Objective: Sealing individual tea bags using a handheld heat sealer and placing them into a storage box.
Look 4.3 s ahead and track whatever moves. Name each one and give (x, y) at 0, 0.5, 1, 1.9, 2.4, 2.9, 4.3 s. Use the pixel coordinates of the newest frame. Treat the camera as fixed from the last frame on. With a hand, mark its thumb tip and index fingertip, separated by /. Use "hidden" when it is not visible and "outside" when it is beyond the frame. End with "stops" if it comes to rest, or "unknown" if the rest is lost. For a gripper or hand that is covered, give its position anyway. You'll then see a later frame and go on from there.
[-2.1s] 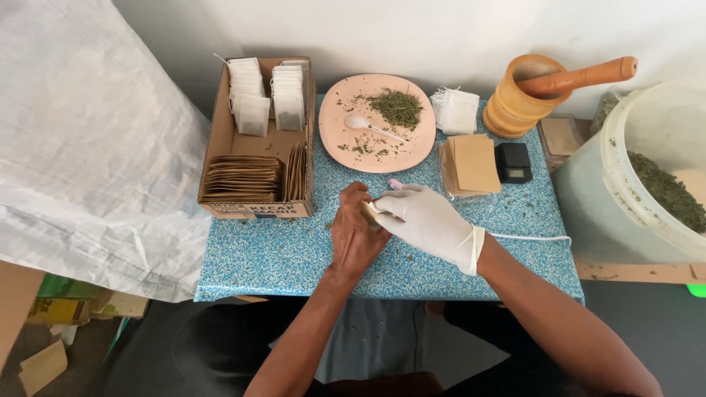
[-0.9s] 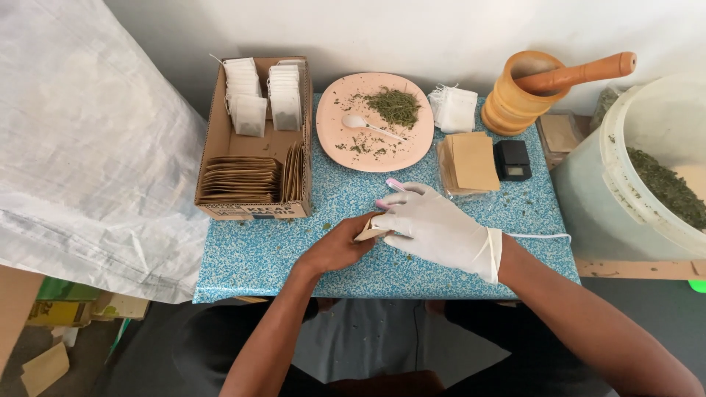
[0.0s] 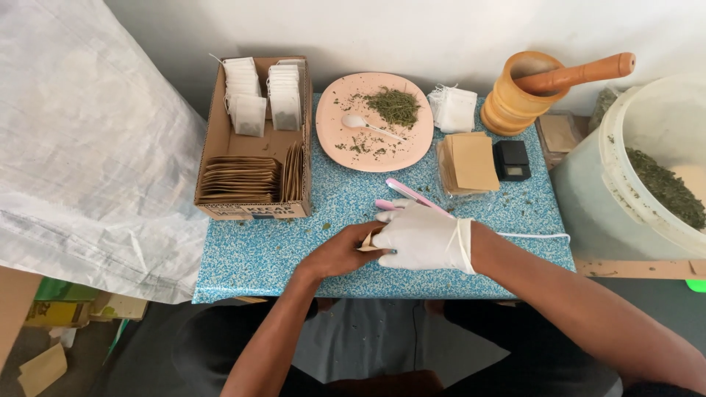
brown paper sachet: (370, 241) (373, 244) (372, 237) (378, 236) (378, 225) (375, 212) (393, 212)
left hand: (387, 252)/(401, 228) (385, 256)/(398, 236) (384, 249)/(401, 223) (384, 251)/(398, 218) (377, 240)/(387, 211) (388, 226)/(398, 211) (392, 208)/(390, 223)
right hand: (378, 260)/(387, 255) (383, 266)/(394, 258) (384, 252)/(387, 244) (387, 249)/(399, 247) (396, 231)/(380, 208) (391, 220)/(402, 220) (392, 212)/(388, 208)

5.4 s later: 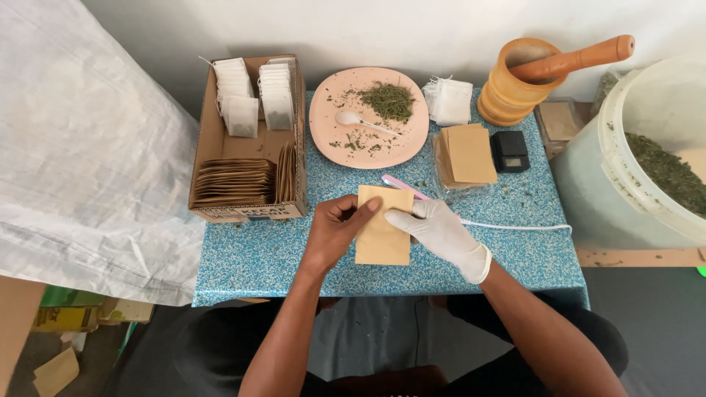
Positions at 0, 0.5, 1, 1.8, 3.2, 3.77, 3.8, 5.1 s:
brown paper sachet: (384, 225) (383, 234) (385, 239) (370, 225) (363, 203) (367, 206) (367, 205) (384, 195)
pink handheld heat sealer: (414, 195) (414, 195) (414, 195) (414, 195) (433, 186) (391, 193) (391, 191) (398, 175)
left hand: (374, 205)/(373, 220) (372, 209)/(369, 221) (372, 211)/(376, 206) (355, 196)/(357, 187) (358, 217)/(355, 214) (365, 218)/(360, 215) (364, 218)/(360, 214) (386, 181)/(385, 161)
right hand: (374, 210)/(372, 202) (392, 214)/(389, 211) (392, 210)/(387, 212) (394, 205)/(381, 166) (432, 200)/(436, 175) (388, 203)/(392, 181) (387, 202)/(391, 180) (397, 187)/(397, 170)

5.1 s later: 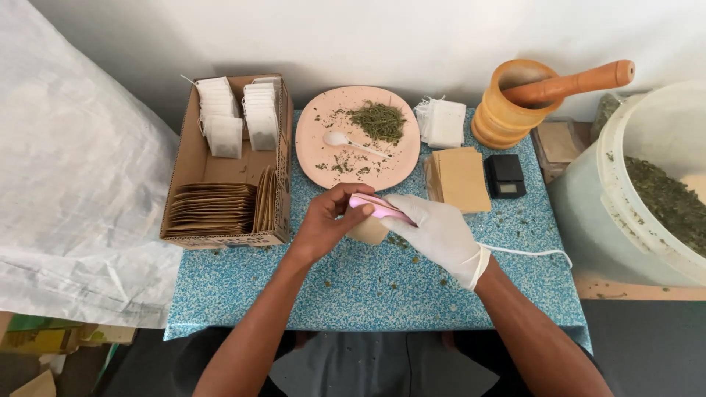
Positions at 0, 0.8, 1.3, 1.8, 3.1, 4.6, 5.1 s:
left hand: (371, 211)/(371, 188) (367, 221)/(385, 210) (361, 227)/(390, 220) (359, 224)/(379, 220) (351, 204)/(363, 198) (366, 227)/(372, 218) (354, 224)/(358, 212)
right hand: (382, 218)/(384, 198) (379, 222)/(380, 203) (382, 225)/(377, 205) (378, 225)/(376, 207) (385, 217)/(378, 197) (378, 230)/(376, 211) (381, 226)/(377, 208)

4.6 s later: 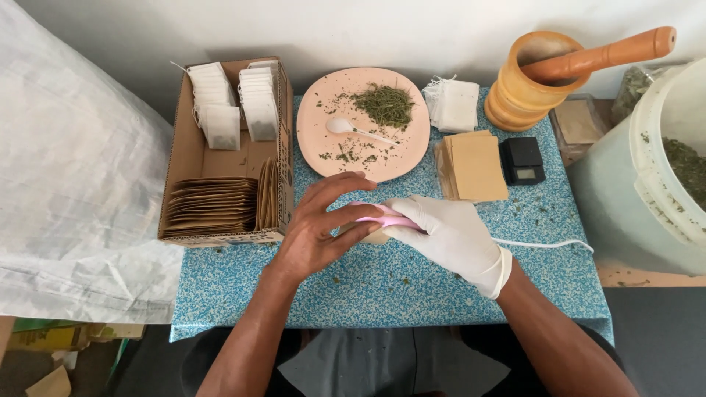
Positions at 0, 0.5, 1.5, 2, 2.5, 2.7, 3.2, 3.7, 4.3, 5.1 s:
left hand: (376, 225)/(383, 215) (362, 222)/(367, 210) (386, 251)/(397, 232) (399, 251)/(407, 235) (377, 234)/(385, 226) (365, 229)/(372, 222) (354, 225)/(360, 216) (377, 243)/(382, 233) (387, 247)/(401, 234) (372, 229)/(376, 212)

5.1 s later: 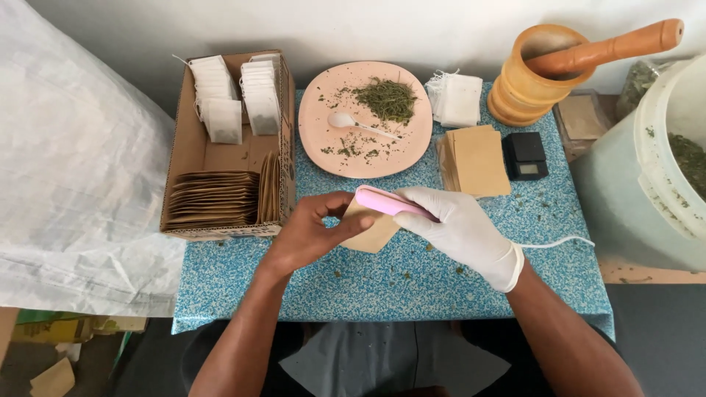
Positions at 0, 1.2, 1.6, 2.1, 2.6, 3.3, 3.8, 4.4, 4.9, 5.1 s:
pink handheld heat sealer: (392, 204) (390, 204) (390, 204) (391, 204) (390, 202) (386, 200) (388, 199) (393, 200) (397, 200) (415, 183)
left hand: (372, 222)/(377, 205) (366, 217)/(369, 221) (366, 217)/(371, 219) (370, 215)/(375, 217) (380, 215)/(383, 205) (371, 209)/(375, 180) (370, 210)/(374, 194) (367, 214)/(375, 211) (367, 211)/(374, 212) (358, 205)/(362, 205)
right hand: (399, 216)/(389, 198) (389, 210)/(380, 209) (392, 215)/(384, 204) (393, 215)/(387, 195) (394, 214)/(389, 191) (392, 212)/(388, 190) (392, 210)/(390, 188) (396, 212)/(393, 190) (396, 215)/(392, 188) (414, 195)/(407, 165)

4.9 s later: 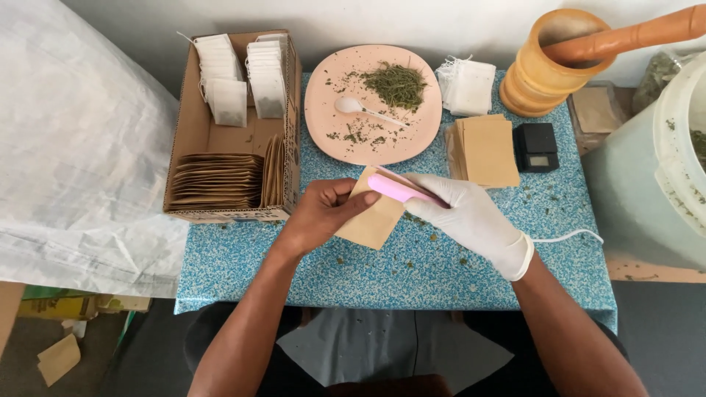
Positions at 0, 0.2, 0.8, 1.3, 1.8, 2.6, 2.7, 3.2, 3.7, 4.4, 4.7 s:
brown paper sachet: (373, 210) (369, 204) (354, 186) (355, 185) (345, 181) (235, 144) (243, 145) (256, 141) (271, 166) (266, 165) (271, 171)
pink handheld heat sealer: (405, 189) (424, 171) (425, 182) (416, 198) stops
left hand: (373, 199)/(381, 200) (364, 192)/(369, 192) (347, 172)/(353, 173) (340, 177)/(345, 179) (324, 162)/(341, 159) (219, 127)/(217, 102) (226, 133)/(226, 108) (249, 144)/(242, 113) (274, 162)/(271, 128) (266, 160)/(267, 132) (265, 160)/(270, 143)
right hand: (404, 203)/(400, 176) (423, 184)/(416, 152) (425, 194)/(431, 169) (413, 214)/(422, 184) (403, 210)/(418, 179) stops

